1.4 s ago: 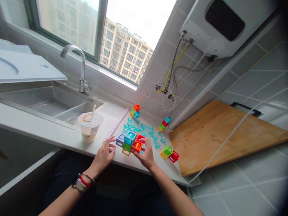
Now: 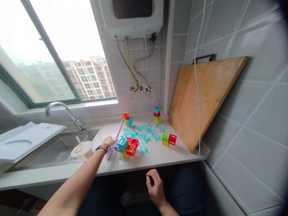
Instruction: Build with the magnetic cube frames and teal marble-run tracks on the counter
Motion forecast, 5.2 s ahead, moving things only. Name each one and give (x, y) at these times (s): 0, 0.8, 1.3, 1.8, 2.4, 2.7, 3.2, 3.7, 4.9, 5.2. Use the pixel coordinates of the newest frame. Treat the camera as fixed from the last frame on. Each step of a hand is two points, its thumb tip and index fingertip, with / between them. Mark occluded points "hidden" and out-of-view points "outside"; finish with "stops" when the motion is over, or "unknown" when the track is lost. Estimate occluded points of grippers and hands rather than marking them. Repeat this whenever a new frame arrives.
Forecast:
lilac snake twist puzzle: (116, 137) (105, 135) (122, 182) outside hidden outside outside outside outside outside
left hand: (117, 137)/(114, 136) (108, 139)/(105, 139) outside/(123, 205) outside/(132, 212) unknown
right hand: (149, 179)/(146, 178) (144, 185)/(143, 186) (144, 168)/(139, 159) outside outside outside outside outside outside outside

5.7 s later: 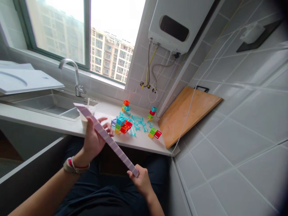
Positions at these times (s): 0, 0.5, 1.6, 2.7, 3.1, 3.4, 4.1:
lilac snake twist puzzle: (108, 140) (98, 148) (103, 163) (102, 158) (114, 155) (113, 153) (117, 153)
left hand: (91, 120)/(107, 123) (124, 153)/(121, 165) (133, 167)/(133, 168) (132, 164)/(127, 170) (130, 163)/(126, 171) (131, 159)/(126, 168) (129, 158)/(126, 162)
right hand: (129, 173)/(135, 179) (133, 172)/(134, 169) (152, 148)/(148, 155) (136, 161)/(140, 168) (133, 171)/(139, 173) (129, 173)/(133, 172) (136, 162)/(137, 163)

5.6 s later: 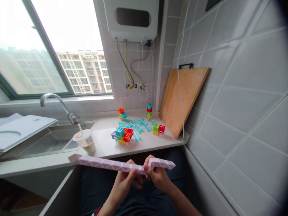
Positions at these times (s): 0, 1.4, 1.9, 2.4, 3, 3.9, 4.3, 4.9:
lilac snake twist puzzle: (126, 167) (139, 176) (134, 173) (142, 175) (143, 173) (124, 160) stops
left hand: (138, 167)/(138, 173) (136, 164)/(138, 188) (144, 175)/(142, 182) (138, 165)/(137, 180) (138, 167)/(136, 189) (134, 162)/(129, 156) (139, 162)/(135, 161) (143, 166)/(137, 163)
right hand: (144, 167)/(146, 170) (139, 190)/(146, 180) (145, 186)/(143, 182) (140, 185)/(143, 187) (144, 177)/(141, 169) (154, 158)/(152, 155) (153, 163)/(150, 158) (148, 169)/(150, 159)

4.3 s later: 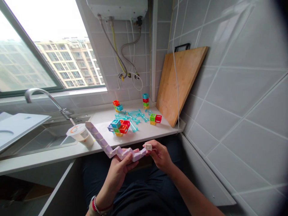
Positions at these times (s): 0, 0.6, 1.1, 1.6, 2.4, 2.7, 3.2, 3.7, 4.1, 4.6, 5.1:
lilac snake twist puzzle: (118, 151) (120, 151) (125, 153) (130, 149) (130, 149) (127, 154) (132, 158) (124, 151) (126, 154) (123, 152) (128, 154)
left hand: (134, 152)/(131, 151) (137, 155)/(133, 153) (141, 161)/(137, 155) (143, 160)/(138, 149) (140, 163)/(138, 147) (140, 167)/(140, 151) (136, 171)/(139, 152) (130, 160)/(128, 147) (132, 165)/(134, 150) (131, 164)/(133, 148) (136, 169)/(136, 153)
right hand: (148, 152)/(144, 147) (143, 157)/(144, 148) (137, 159)/(145, 157) (140, 153)/(142, 154) (142, 163)/(147, 161) (144, 168)/(146, 166) (145, 175)/(139, 174) (139, 171)/(142, 167) (145, 165)/(139, 164) (143, 167)/(137, 145) (137, 163)/(139, 159)

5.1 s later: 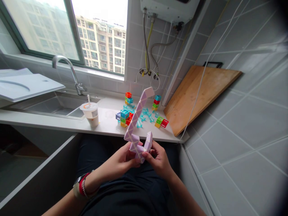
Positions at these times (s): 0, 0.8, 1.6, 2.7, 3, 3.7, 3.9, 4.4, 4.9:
lilac snake twist puzzle: (136, 144) (136, 144) (131, 140) (132, 140) (130, 139) (128, 145) (128, 146) (131, 148) (134, 147)
left hand: (142, 160)/(143, 146) (146, 157)/(147, 154) (142, 152)/(140, 149) (141, 148)/(141, 145) (140, 148)/(138, 144) (138, 154)/(142, 144) (139, 153)/(141, 149) (139, 159)/(144, 151) (141, 159)/(141, 149)
right hand: (143, 155)/(144, 153) (153, 142)/(147, 141) (143, 152)/(143, 137) (145, 152)/(146, 142) (148, 147)/(147, 141) (148, 150)/(146, 143) (148, 151)/(143, 146) (147, 153)/(141, 145) (139, 153)/(139, 152)

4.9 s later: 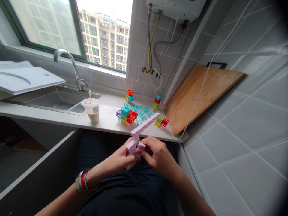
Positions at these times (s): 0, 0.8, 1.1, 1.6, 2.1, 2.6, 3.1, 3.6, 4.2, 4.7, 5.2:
lilac snake twist puzzle: (134, 144) (139, 143) (138, 145) (137, 144) (139, 145) (139, 144) (142, 148) (139, 154) (139, 155) (139, 154) (136, 156)
left hand: (141, 156)/(141, 146) (144, 155)/(143, 150) (143, 156)/(141, 156) (138, 152)/(140, 156) (139, 152)/(143, 155) (133, 140)/(145, 154) (142, 150)/(147, 152) (144, 154)/(146, 156) (142, 146)/(145, 154) (141, 145)/(144, 151) (136, 142)/(142, 148)
right hand: (140, 150)/(139, 149) (139, 151)/(140, 142) (138, 151)/(139, 145) (144, 154)/(137, 152) (145, 155)/(142, 146) (146, 150)/(145, 144) (164, 133)/(159, 131) (152, 140)/(151, 137) (145, 146)/(144, 143) (153, 154)/(152, 145) (146, 168)/(142, 154)

